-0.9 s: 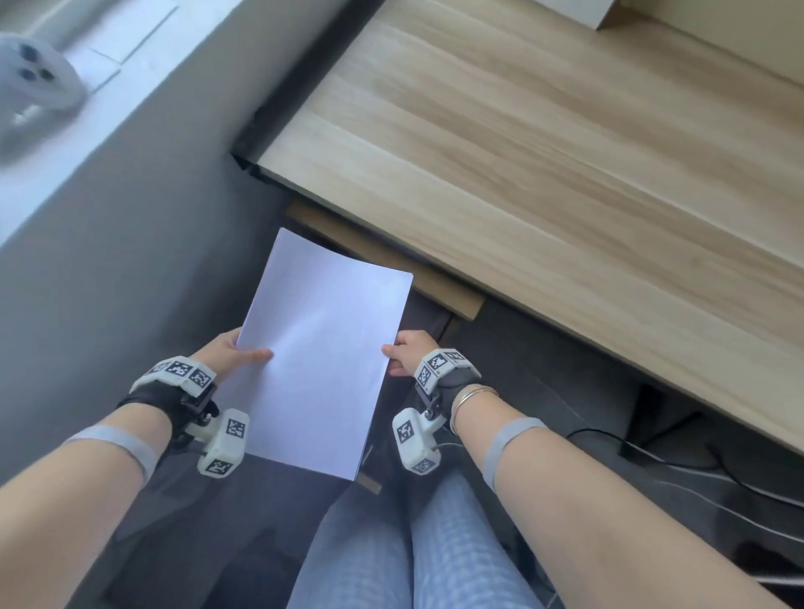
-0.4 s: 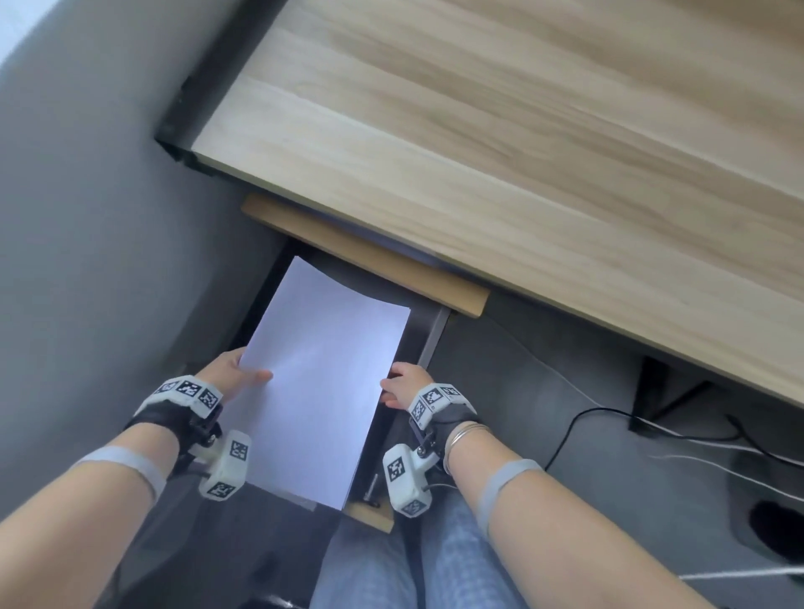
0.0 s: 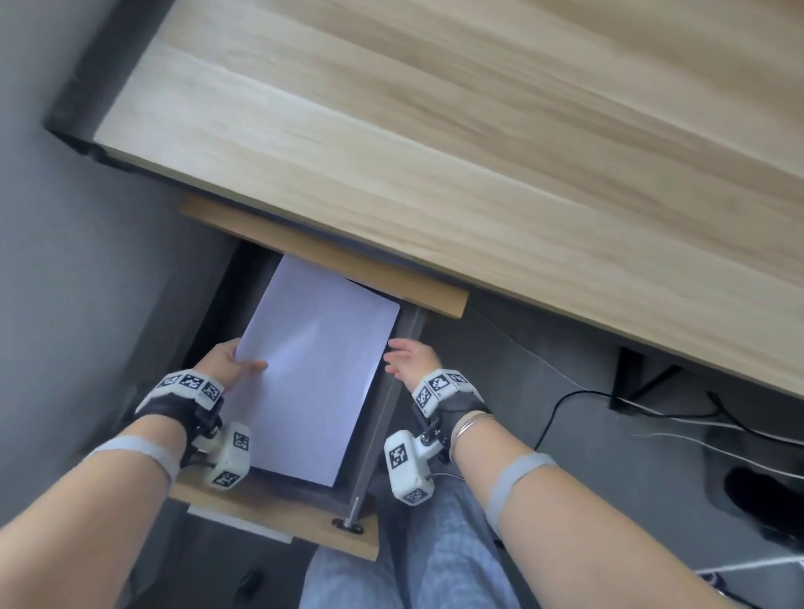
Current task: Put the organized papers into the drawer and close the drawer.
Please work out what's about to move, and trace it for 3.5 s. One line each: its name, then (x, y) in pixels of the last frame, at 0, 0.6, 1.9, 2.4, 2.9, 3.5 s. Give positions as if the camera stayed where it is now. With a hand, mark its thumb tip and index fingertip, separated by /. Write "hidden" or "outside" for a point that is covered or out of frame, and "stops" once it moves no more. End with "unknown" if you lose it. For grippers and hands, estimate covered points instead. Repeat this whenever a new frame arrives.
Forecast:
stack of white papers: (309, 374) (342, 338) (329, 354) (329, 354) (329, 354) hidden
dark drawer with wooden front and white handle: (304, 408) (304, 408) (288, 394) (292, 373) (303, 330) (315, 284)
left hand: (262, 366)/(261, 352) (302, 336)/(295, 329) (190, 485)/(176, 469) (203, 465)/(190, 442) (272, 395)/(255, 378) (330, 345)/(334, 309)
right hand: (391, 357)/(387, 345) (412, 347)/(400, 342) (391, 358)/(372, 359) (428, 362)/(406, 363) (474, 337)/(456, 307) (496, 354)/(478, 338)

